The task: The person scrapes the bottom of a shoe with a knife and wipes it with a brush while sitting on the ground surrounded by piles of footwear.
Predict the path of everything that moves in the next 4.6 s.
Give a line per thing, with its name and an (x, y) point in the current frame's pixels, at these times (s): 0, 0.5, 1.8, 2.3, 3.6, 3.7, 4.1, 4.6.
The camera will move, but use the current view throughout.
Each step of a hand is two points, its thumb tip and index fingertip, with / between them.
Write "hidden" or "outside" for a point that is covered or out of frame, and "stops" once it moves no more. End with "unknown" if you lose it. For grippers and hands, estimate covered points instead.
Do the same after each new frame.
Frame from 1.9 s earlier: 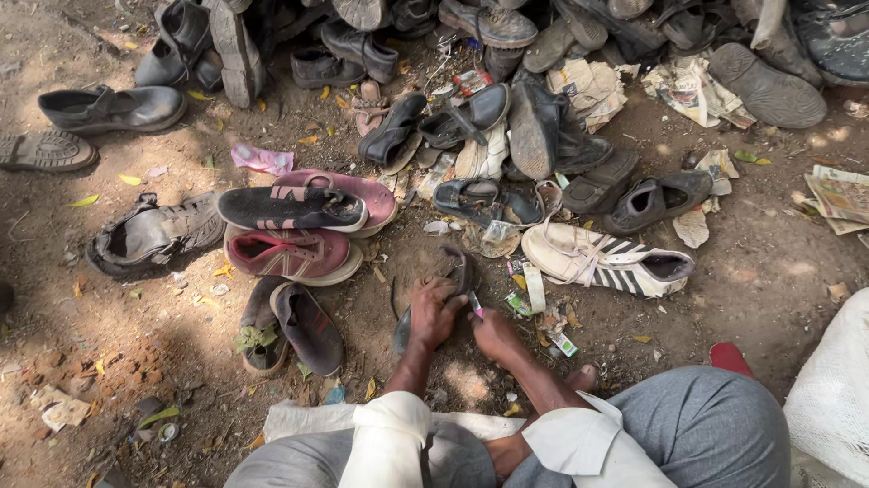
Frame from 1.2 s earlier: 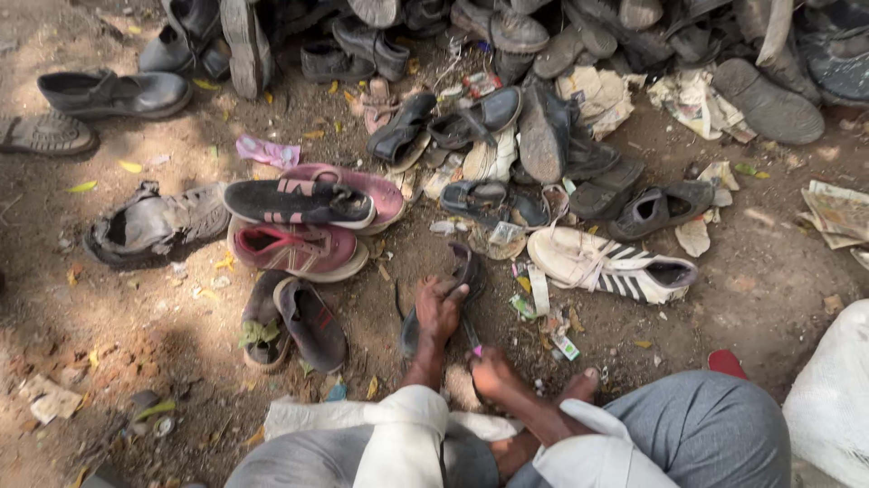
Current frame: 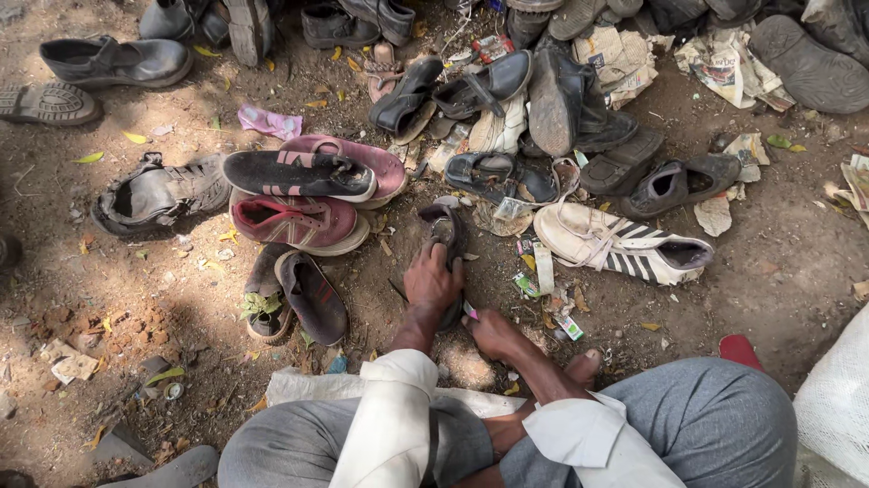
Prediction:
knife with pink handle: (470, 310) (457, 342) (482, 318) (467, 325) (471, 318) (462, 330) (455, 342) (462, 342)
black shoe sole: (440, 270) (437, 269) (426, 295) (421, 285) (439, 294) (434, 288) (437, 287) (450, 299)
black shoe upper: (441, 228) (439, 227) (394, 250) (386, 245) (377, 291) (372, 284) (373, 279) (373, 287)
left hand: (458, 260)/(442, 252) (454, 256)/(442, 253) (458, 281)/(450, 276) (451, 268)/(444, 267) (473, 271)/(452, 249) (468, 267)/(449, 249) (469, 262)/(450, 248) (481, 285)/(452, 243)
right hand: (461, 317)/(472, 328) (452, 341)/(454, 366) (478, 326)/(488, 339) (460, 339)/(467, 349) (462, 324)/(471, 342) (458, 341)/(465, 354) (450, 357)/(452, 367) (463, 352)/(478, 359)

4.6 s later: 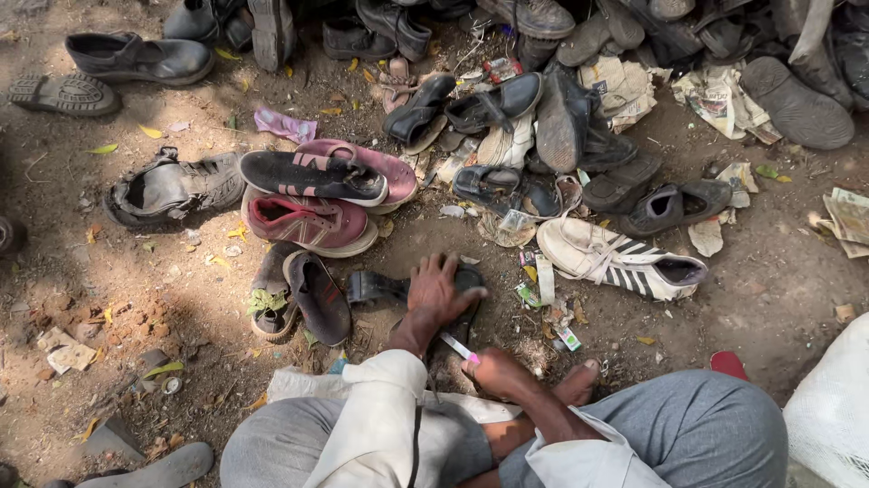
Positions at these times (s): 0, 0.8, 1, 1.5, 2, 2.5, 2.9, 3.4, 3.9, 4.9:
knife with pink handle: (460, 348) (473, 343) (467, 337) (467, 353) (473, 308) (473, 297) (565, 301) (502, 300) (490, 328) (486, 314)
black shoe sole: (454, 304) (449, 276) (450, 277) (441, 299) (444, 303) (444, 303) (429, 288) hidden hidden hidden
black shoe upper: (377, 287) (385, 308) (387, 307) (395, 305) (244, 319) hidden hidden hidden hidden hidden
small dark blue strap shoe: (504, 191) (504, 191) (504, 191) (504, 191) (504, 191) (504, 191) (504, 191) (504, 191) (506, 183) (442, 266)
left hand: (483, 292)/(457, 250) (474, 258)/(443, 234) (476, 257)/(444, 232) (438, 252)/(422, 247) (181, 314)/(163, 291) (157, 396)/(119, 374) (451, 319)/(417, 306) (73, 181)/outside (497, 200)/(497, 182) (440, 286)/(429, 277)
right hand: (461, 358)/(474, 367) (471, 357)/(484, 370) (462, 347)/(474, 358) (468, 368)/(479, 380) (477, 332)/(485, 333) (471, 320)/(483, 322) (554, 319)/(560, 316) (506, 330)/(515, 327) (490, 343)/(501, 342) (497, 332)/(501, 329)

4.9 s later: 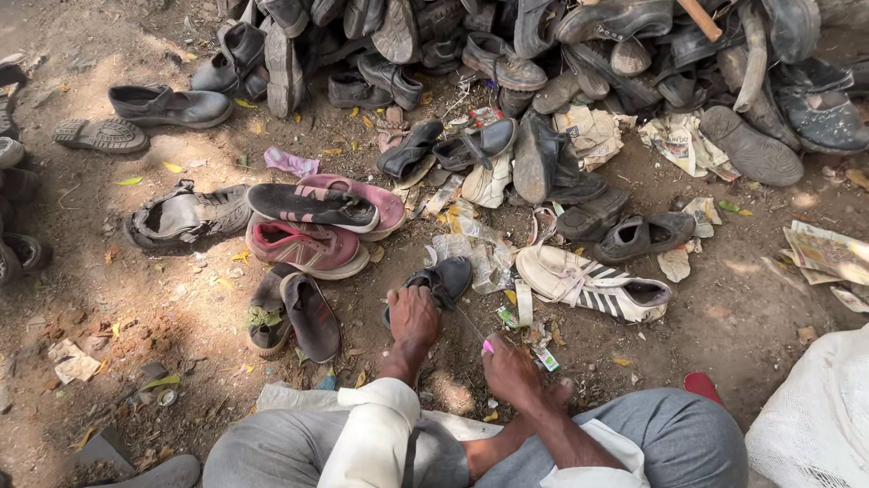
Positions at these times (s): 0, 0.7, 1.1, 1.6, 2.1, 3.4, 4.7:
knife with pink handle: (477, 333) (447, 301) (450, 302) (461, 318) (461, 323) (444, 325) (455, 332)
left hand: (434, 305)/(424, 297) (441, 311)/(432, 302) (442, 308)/(433, 302) (441, 305)/(434, 298) (439, 307)/(436, 302) (442, 301)/(441, 296) (441, 326)/(431, 308)
right hand: (487, 351)/(491, 349) (457, 317)/(463, 324) (458, 318)/(466, 322) (473, 338)/(477, 337) (468, 348)/(472, 348) (442, 337)/(442, 350) (455, 345)/(466, 361)

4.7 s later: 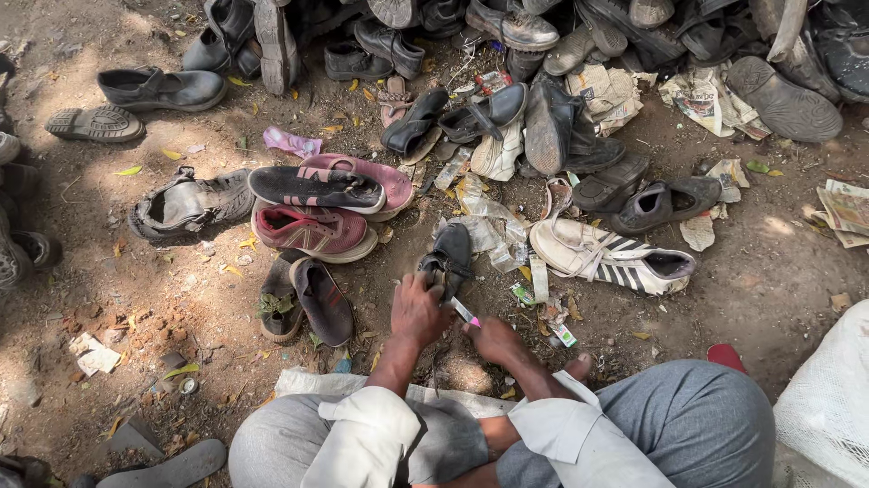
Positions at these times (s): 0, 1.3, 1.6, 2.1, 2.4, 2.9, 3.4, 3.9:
knife with pink handle: (466, 313) (462, 332) (470, 329) (477, 329) (477, 334) (476, 344) (479, 321) (476, 309)
left hand: (450, 308)/(439, 290) (456, 281)/(447, 256) (448, 298)/(443, 285) (455, 310)/(446, 288) (460, 309)/(452, 301) (462, 301)/(461, 302) (461, 298)/(457, 296) (454, 308)/(449, 297)
right hand: (466, 326)/(478, 341) (461, 346)/(467, 361) (467, 346)/(478, 354) (477, 343)/(490, 357) (472, 348)/(485, 347) (475, 352)/(485, 350) (490, 344)/(495, 341) (479, 323)/(490, 325)

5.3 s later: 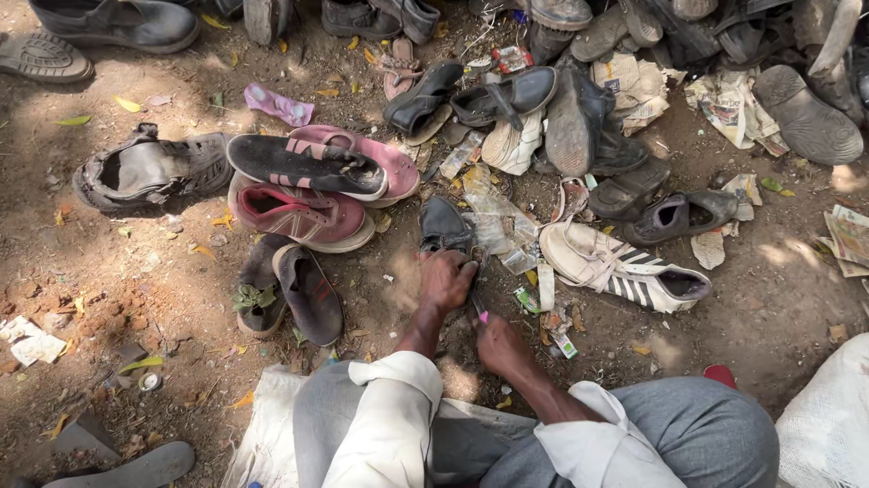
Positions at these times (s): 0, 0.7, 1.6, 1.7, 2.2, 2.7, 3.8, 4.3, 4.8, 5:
knife with pink handle: (479, 309) (473, 315) (477, 319) (475, 323) (487, 315) (492, 310) (487, 297) (508, 316) (494, 269) (478, 257)
small dark blue strap shoe: (447, 237) (448, 242) (446, 250) (450, 249) (444, 251) (443, 257) (439, 268) (440, 263) (437, 261) (455, 262)
left hand: (474, 266)/(471, 266) (478, 268)/(476, 272) (469, 298)/(472, 280) (471, 302)/(469, 280) (476, 298)/(464, 274) (476, 314)/(476, 303) (465, 312)/(468, 303) (458, 300)/(461, 288) (459, 291)/(467, 292) (471, 312)/(481, 304)
right hand: (481, 326)/(481, 333) (469, 332)/(471, 340) (473, 339)/(474, 342) (474, 337)/(472, 348) (493, 334)/(499, 349) (500, 331)/(498, 338) (496, 306)/(500, 308) (541, 337)/(545, 346) (495, 297)/(504, 298) (472, 282)/(484, 287)

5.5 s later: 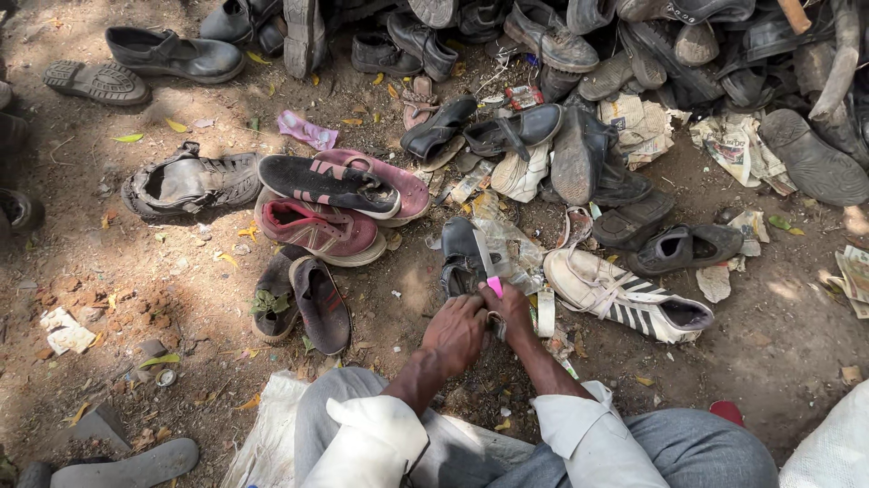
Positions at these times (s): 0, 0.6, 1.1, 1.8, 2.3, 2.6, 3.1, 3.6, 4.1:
knife with pink handle: (487, 263) (515, 257) (509, 296) (494, 305) (485, 326) (479, 325) (465, 345) (476, 324) (492, 302)
small dark blue strap shoe: (468, 267) (462, 260) (445, 255) (452, 247) (460, 244) (460, 240) (451, 249) (456, 241) (437, 265)
left hand: (484, 330)/(483, 319) (496, 299)/(493, 297) (480, 291)/(475, 284) (491, 289)/(479, 288) (496, 282)/(486, 283) (498, 282)/(487, 280) (495, 277)/(488, 273) (505, 286)/(490, 275) (478, 289)/(467, 282)
right hand: (479, 285)/(485, 297) (507, 276)/(504, 288) (513, 303)/(519, 303) (496, 309)/(494, 324) (484, 338)/(482, 361) (476, 335)/(473, 348) (463, 343)/(463, 357) (475, 321)/(469, 330) (491, 311)/(489, 327)

